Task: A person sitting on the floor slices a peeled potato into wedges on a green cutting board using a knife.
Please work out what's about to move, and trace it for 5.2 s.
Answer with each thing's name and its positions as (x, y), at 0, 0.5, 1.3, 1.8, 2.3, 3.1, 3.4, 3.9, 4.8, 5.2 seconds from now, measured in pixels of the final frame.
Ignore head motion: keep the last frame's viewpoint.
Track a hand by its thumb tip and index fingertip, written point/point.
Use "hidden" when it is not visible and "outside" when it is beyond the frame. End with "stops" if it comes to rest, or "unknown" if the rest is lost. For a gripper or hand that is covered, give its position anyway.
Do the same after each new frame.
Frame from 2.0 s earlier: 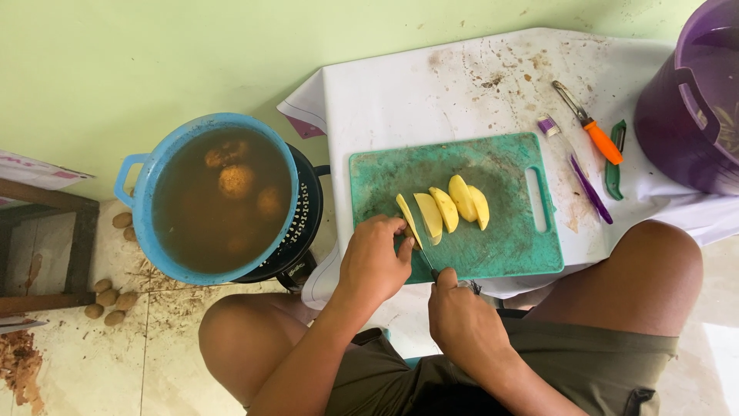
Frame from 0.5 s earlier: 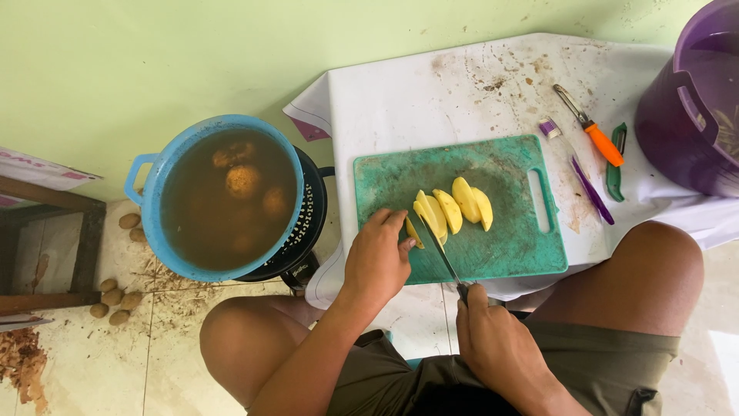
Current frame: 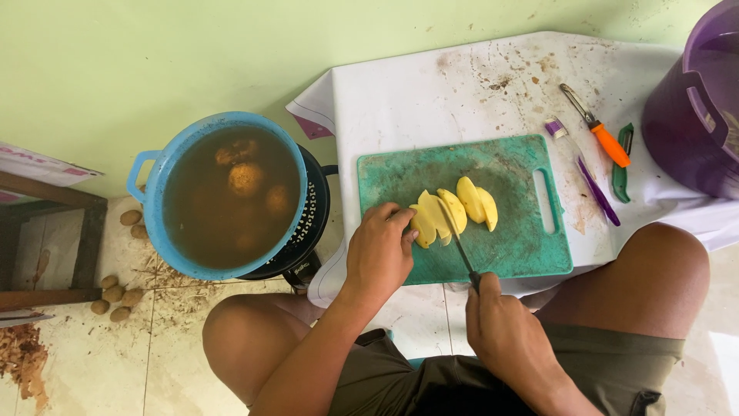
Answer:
black-handled kitchen knife: (464, 257) (477, 249) (491, 256) (497, 253) (440, 259) (423, 262) (422, 263) (419, 260) (436, 261) (422, 263)
peeled potato wedge: (420, 230) (428, 229) (419, 232) (414, 233) (402, 233) (402, 237) stops
left hand: (408, 235)/(411, 214) (467, 240)/(444, 212) (398, 231)/(428, 192) (406, 237)/(404, 235) (396, 231)/(390, 237) (397, 237)/(393, 254) (395, 237)/(396, 249) (394, 239)/(390, 252) (392, 242)/(396, 253) (387, 243)/(391, 252)
right hand: (473, 297)/(488, 301) (496, 282)/(502, 255) (505, 288)/(506, 265) (513, 289)/(511, 271) (458, 305)/(455, 260) (446, 311)/(435, 265) (445, 313)/(432, 266) (444, 311)/(430, 262) (456, 308)/(447, 265) (446, 313)/(434, 265)

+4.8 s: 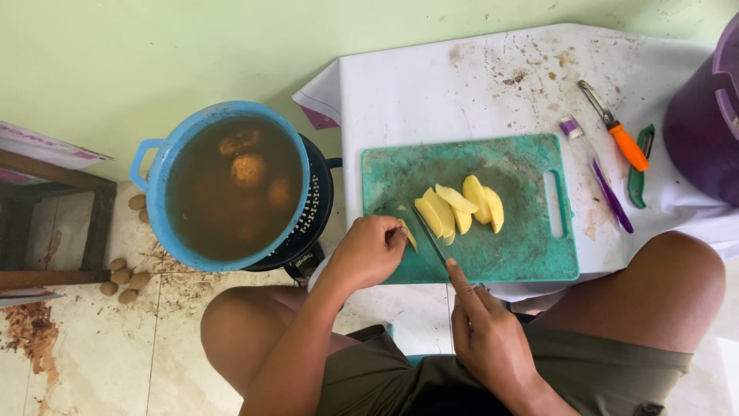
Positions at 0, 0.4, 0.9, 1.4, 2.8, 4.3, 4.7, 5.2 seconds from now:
black-handled kitchen knife: (442, 259) (428, 260) (425, 261) (421, 256) (472, 252) (496, 253) (559, 239) (549, 237)
pile of thin potato slices: (436, 214) (436, 214) (436, 214) (436, 214) (434, 211) (444, 210) (440, 207) (438, 195)
left hand: (398, 237)/(401, 249) (393, 238)/(396, 247) (388, 240)/(392, 247) (393, 237)/(394, 248) (402, 240)/(399, 246) (426, 187)/(433, 176) (432, 209)/(434, 174) (452, 225)/(479, 216)
right hand: (461, 307)/(454, 263) (450, 312)/(440, 263) (447, 312)/(435, 262) (443, 303)/(433, 258) (490, 286)/(475, 257) (527, 295)/(506, 269) (564, 283)/(577, 245) (555, 281)/(564, 247)

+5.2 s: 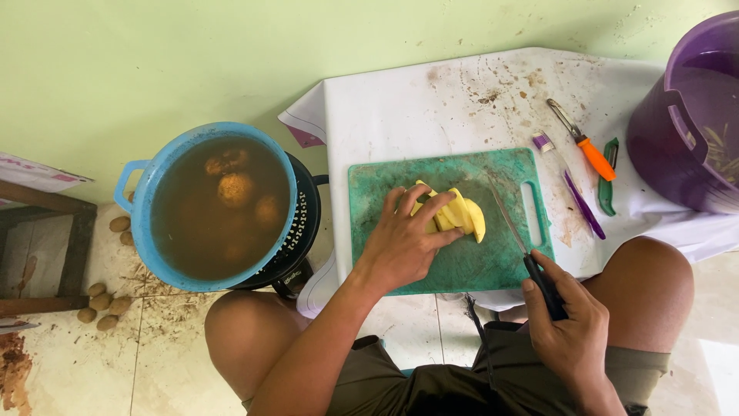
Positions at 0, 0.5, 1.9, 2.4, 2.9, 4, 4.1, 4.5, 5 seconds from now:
black-handled kitchen knife: (522, 247) (520, 247) (525, 249) (412, 279) (447, 253) (419, 265) stops
peeled potato wedge: (442, 220) (443, 222) (448, 227) (367, 205) (387, 224) (399, 232) stops
left hand: (434, 239)/(459, 229) (430, 239)/(445, 226) (442, 233)/(447, 216) (369, 216)/(360, 202) (397, 234)/(376, 239) (391, 235)/(384, 239) stops
right hand: (530, 288)/(536, 256) (526, 288)/(533, 255) (532, 289)/(537, 258) (429, 309)/(430, 279) (459, 288)/(463, 256) (434, 306)/(429, 272) (436, 307)/(430, 270) (436, 305)/(432, 269) (433, 300)/(428, 266)

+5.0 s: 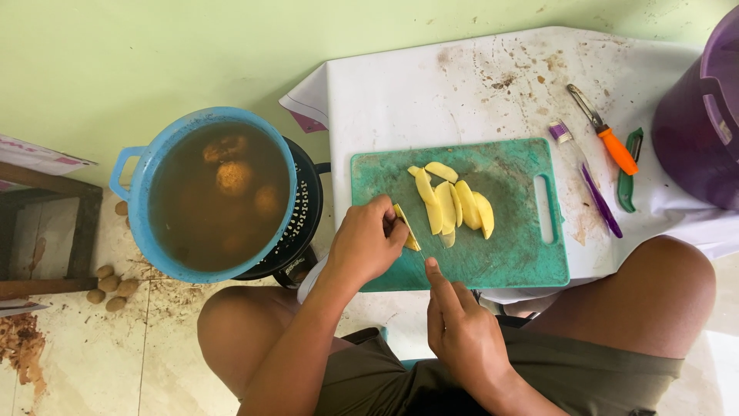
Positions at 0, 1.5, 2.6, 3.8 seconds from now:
black-handled kitchen knife: (425, 259) (448, 260) (426, 264) (428, 278)
right hand: (439, 298)/(435, 262) (462, 306)/(461, 270) (440, 307)/(438, 269) (444, 326)/(442, 286)

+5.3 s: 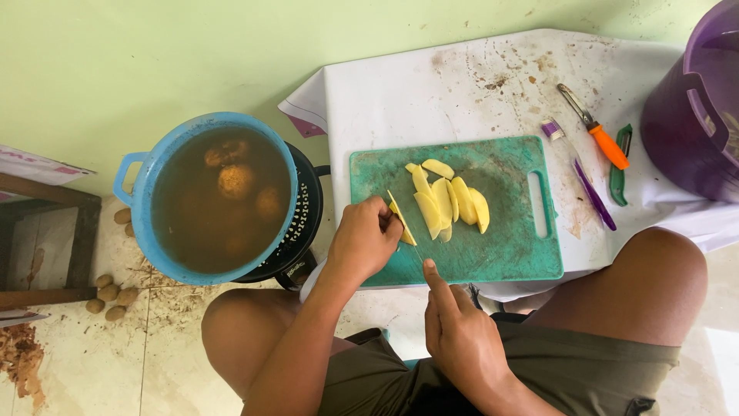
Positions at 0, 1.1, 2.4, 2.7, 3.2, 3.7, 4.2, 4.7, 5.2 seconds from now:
black-handled kitchen knife: (423, 259) (415, 251) (432, 260) (424, 260) (422, 260) (420, 258) (415, 250) (422, 264) (431, 273)
right hand: (435, 303)/(433, 264) (428, 290)/(424, 254) (448, 307)/(444, 272) (440, 307)/(434, 269) (436, 305)/(432, 268) (436, 303)/(431, 264) (431, 294)/(425, 255) (437, 307)/(432, 270) (450, 323)/(446, 285)

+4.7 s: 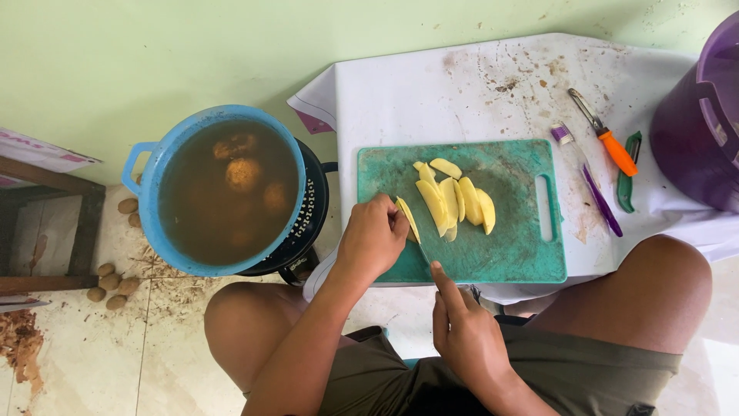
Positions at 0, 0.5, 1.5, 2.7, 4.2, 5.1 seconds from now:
black-handled kitchen knife: (428, 260) (438, 270) (424, 247) (422, 244) (433, 261) (426, 259)
right hand: (442, 304)/(438, 267) (455, 319)/(452, 282) (439, 292)/(437, 255) (434, 286)/(430, 246) (449, 309)/(446, 269) (441, 307)/(437, 266)

